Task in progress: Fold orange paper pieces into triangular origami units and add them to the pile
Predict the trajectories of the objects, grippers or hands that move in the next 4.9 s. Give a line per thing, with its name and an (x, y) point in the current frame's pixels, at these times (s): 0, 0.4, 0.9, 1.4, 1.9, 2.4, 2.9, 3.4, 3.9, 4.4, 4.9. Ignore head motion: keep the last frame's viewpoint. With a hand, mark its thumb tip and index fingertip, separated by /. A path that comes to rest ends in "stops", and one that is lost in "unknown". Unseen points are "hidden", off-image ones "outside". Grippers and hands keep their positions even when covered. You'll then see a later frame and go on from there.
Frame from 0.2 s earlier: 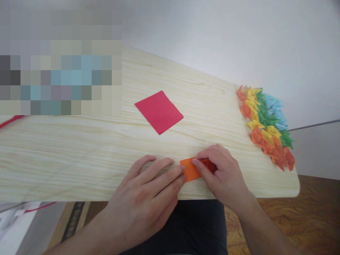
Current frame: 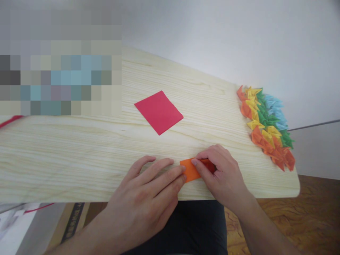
orange origami paper: (195, 169) (195, 169) (196, 168) (197, 168) (199, 169) (196, 169) (198, 169) (198, 189) hidden hidden hidden
left hand: (177, 189)/(192, 180) (177, 189)/(191, 180) (177, 190)/(192, 182) (179, 188)/(191, 183) (180, 188)/(189, 185) (178, 184)/(187, 182) (184, 198)/(195, 186) (184, 210)/(196, 210) unknown
right hand: (196, 161)/(197, 163) (196, 161)/(196, 163) (197, 160)/(199, 151) (203, 169)/(211, 159) (214, 179)/(216, 165) (189, 195)/(198, 169) (190, 196)/(196, 175) (202, 204)/(196, 195) unknown

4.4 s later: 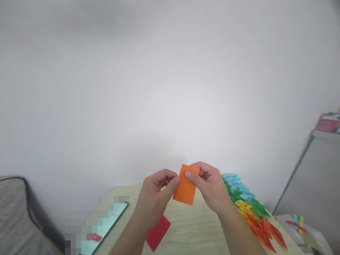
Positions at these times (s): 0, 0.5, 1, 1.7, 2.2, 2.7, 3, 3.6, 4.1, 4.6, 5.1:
orange origami paper: (186, 185) (180, 167) (183, 171) (183, 173) (181, 178) stops
left hand: (179, 178)/(180, 182) (173, 167)/(174, 171) (177, 172)/(178, 174) (178, 174)/(180, 177) (178, 174)/(180, 174) (178, 173)/(178, 178) (178, 174)/(178, 178) (178, 175)/(178, 179) (176, 173)/(177, 177) (176, 173)/(175, 179) (179, 173)/(179, 182)
right hand: (188, 172)/(187, 172) (182, 174)/(179, 171) (184, 172)/(183, 172) (183, 171)/(186, 163) (180, 179)/(178, 183) (184, 175)/(181, 176) (185, 174)/(183, 177) (184, 175)/(183, 178) (185, 173)/(182, 176) (185, 173)/(184, 178) (186, 170)/(186, 177)

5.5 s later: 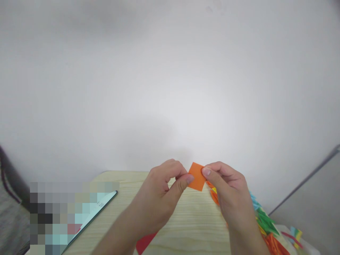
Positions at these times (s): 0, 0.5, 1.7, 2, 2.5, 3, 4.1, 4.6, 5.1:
orange origami paper: (197, 177) (195, 172) (197, 178) (185, 222) outside outside outside stops
left hand: (191, 176)/(185, 190) (189, 171)/(179, 186) (191, 177)/(192, 174) (180, 218)/(186, 204) outside outside outside outside outside
right hand: (204, 168)/(201, 176) (201, 170)/(198, 175) (202, 186)/(195, 186) (197, 235)/(186, 239) outside outside outside outside outside

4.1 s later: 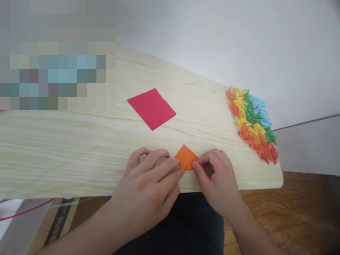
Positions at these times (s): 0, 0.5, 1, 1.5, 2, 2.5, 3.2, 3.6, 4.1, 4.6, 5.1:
orange origami paper: (185, 158) (185, 158) (185, 158) (183, 162) (182, 163) (181, 165) (184, 169) (184, 167) (186, 166) stops
left hand: (178, 178)/(186, 176) (180, 181)/(190, 174) (182, 182)/(188, 176) (187, 190)/(192, 175) (186, 191)/(193, 177) (180, 197)/(191, 181) (175, 189)/(182, 184) (178, 177)/(177, 178) (180, 172)/(177, 176) (180, 170)/(179, 172) (180, 169)/(178, 169)
right hand: (196, 163)/(199, 169) (196, 163)/(201, 168) (195, 162)/(200, 163) (195, 161)/(198, 164) (196, 160)/(197, 160) (191, 165)/(196, 161) (190, 174)/(190, 169) (190, 176)/(188, 175) (191, 176)/(188, 175) (188, 176)/(188, 176) (187, 177)/(185, 172)

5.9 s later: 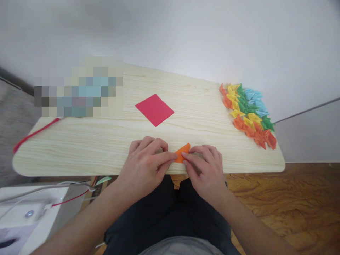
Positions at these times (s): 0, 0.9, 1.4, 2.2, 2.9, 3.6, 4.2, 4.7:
orange origami paper: (182, 153) (178, 167) (179, 166) (179, 166) (178, 159) (179, 159) (178, 160) (177, 163)
left hand: (172, 159)/(176, 160) (172, 173)/(176, 171) (172, 174)/(176, 172) (174, 170)/(176, 169) (168, 168)/(176, 165) (165, 176)/(176, 168) (161, 177)/(170, 170) (164, 178)/(171, 177)
right hand: (188, 161)/(183, 156) (183, 162)/(180, 162) (184, 175)/(181, 170) (187, 169)/(184, 169) (189, 169)/(181, 163) (185, 178)/(179, 164) (185, 178)/(179, 164) (179, 179)/(177, 169)

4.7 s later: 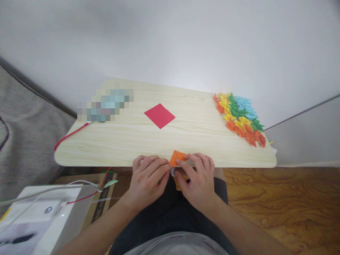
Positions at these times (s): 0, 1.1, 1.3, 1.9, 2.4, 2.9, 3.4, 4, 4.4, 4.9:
left hand: (167, 170)/(173, 168) (175, 159)/(178, 159) (176, 159)/(177, 160) (176, 156)/(175, 158) (176, 155)/(175, 158) (176, 156)/(174, 158) (176, 156)/(174, 158) (175, 157)/(175, 155) (171, 156)/(177, 158) (170, 167)/(177, 161)
right hand: (179, 171)/(177, 162) (186, 155)/(186, 152) (187, 161)/(185, 159) (188, 156)/(190, 158) (188, 154)/(192, 158) (187, 154)/(191, 158) (188, 155)/(191, 158) (188, 155)/(192, 158) (191, 155)/(191, 154) (192, 163)/(185, 158)

